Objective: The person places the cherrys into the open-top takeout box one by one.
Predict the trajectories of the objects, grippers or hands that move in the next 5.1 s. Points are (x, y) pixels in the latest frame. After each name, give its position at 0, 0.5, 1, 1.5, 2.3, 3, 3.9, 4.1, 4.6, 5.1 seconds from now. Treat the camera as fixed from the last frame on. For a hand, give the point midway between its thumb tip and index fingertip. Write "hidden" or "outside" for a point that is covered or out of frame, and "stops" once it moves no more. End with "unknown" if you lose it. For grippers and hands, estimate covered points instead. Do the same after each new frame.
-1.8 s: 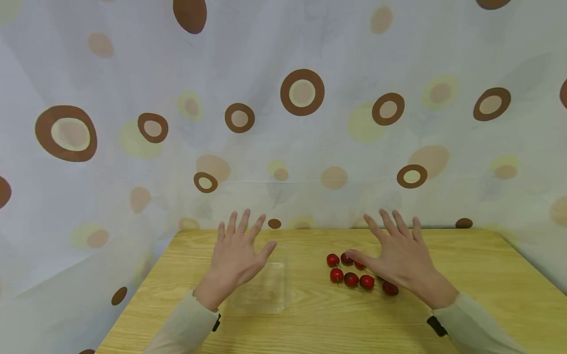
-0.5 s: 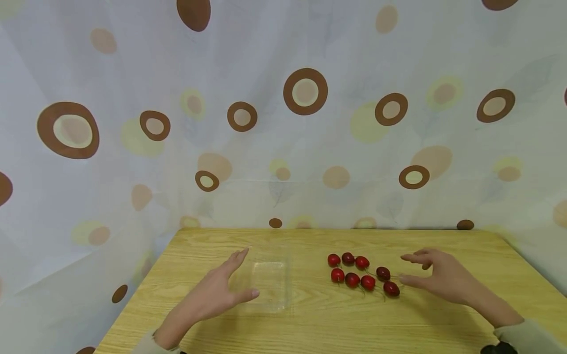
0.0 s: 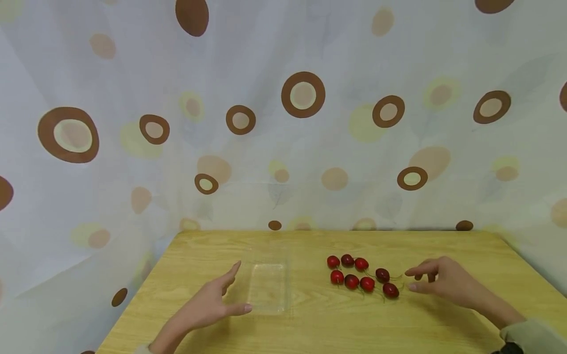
dark red cherry: (391, 291) (391, 291) (391, 291) (391, 291) (391, 291) (390, 287) (354, 259) (333, 256) (301, 254) (281, 252)
right hand: (408, 276) (409, 277) (410, 278) (405, 280) (404, 286) (404, 285) (372, 259) (351, 254) (321, 253) (300, 249)

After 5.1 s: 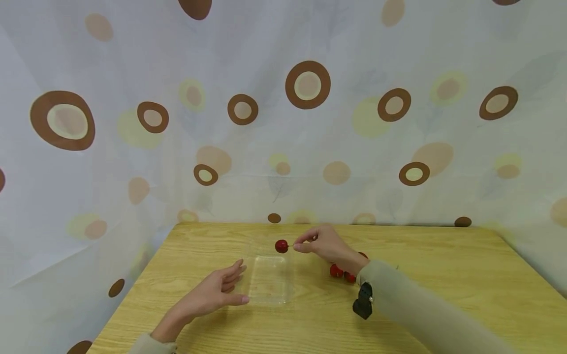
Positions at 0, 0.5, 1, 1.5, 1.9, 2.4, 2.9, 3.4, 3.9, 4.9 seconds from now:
dark red cherry: (282, 246) (265, 249) (262, 251) (260, 251) (260, 251) (273, 262) stops
right hand: (301, 243) (284, 246) (280, 248) (278, 248) (277, 248) (291, 235) (346, 225) (397, 247) (399, 259) (400, 264)

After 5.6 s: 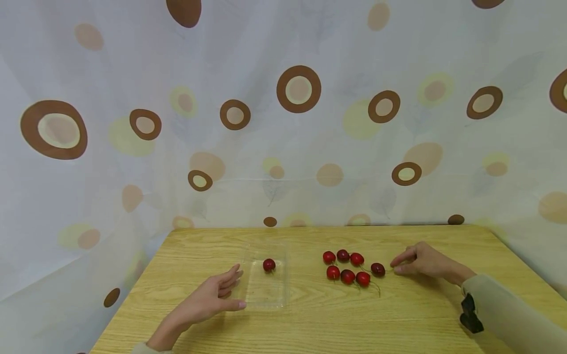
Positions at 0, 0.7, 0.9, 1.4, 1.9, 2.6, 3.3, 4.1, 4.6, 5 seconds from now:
dark red cherry: (378, 269) (378, 270) (378, 269) (376, 268) (377, 261) (353, 254) (321, 253) (277, 252) (262, 256) (256, 257)
right hand: (394, 265) (396, 265) (395, 265) (397, 265) (397, 257) (376, 250) (344, 249) (301, 247) (284, 251) (278, 252)

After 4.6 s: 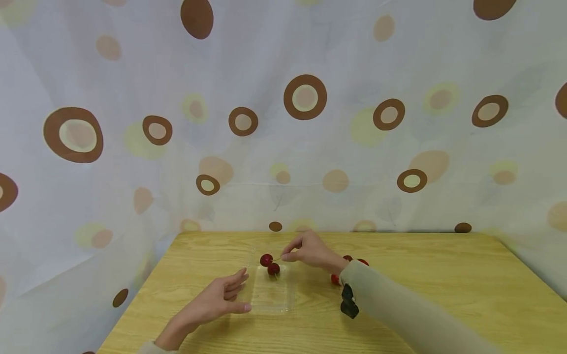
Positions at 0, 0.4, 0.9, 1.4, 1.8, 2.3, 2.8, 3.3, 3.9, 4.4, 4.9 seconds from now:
right hand: (289, 255) (283, 255) (281, 255) (279, 255) (286, 249) (322, 240) (368, 254) (380, 269) (380, 273) (378, 274) (383, 271)

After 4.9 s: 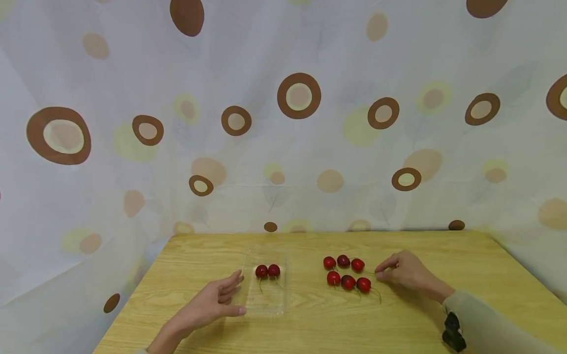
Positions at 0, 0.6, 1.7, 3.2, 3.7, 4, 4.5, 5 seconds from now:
bright red cherry: (358, 265) (362, 270) (330, 261) (257, 274) (254, 276) (253, 277) (259, 284) (259, 284)
right hand: (378, 270) (385, 265) (353, 255) (282, 265) (278, 267) (277, 268) (276, 267) (307, 251)

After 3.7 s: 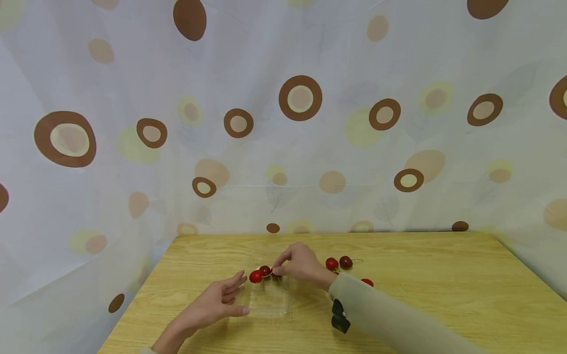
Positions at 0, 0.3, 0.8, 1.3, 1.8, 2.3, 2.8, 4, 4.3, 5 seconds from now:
bright red cherry: (368, 282) (368, 282) (368, 282) (368, 282) (368, 282) (368, 282) (368, 282) (367, 290) (368, 289) (351, 275)
right hand: (280, 268) (279, 268) (278, 268) (308, 251) (367, 264) (384, 283) (386, 289) (386, 289) (387, 285) (370, 270)

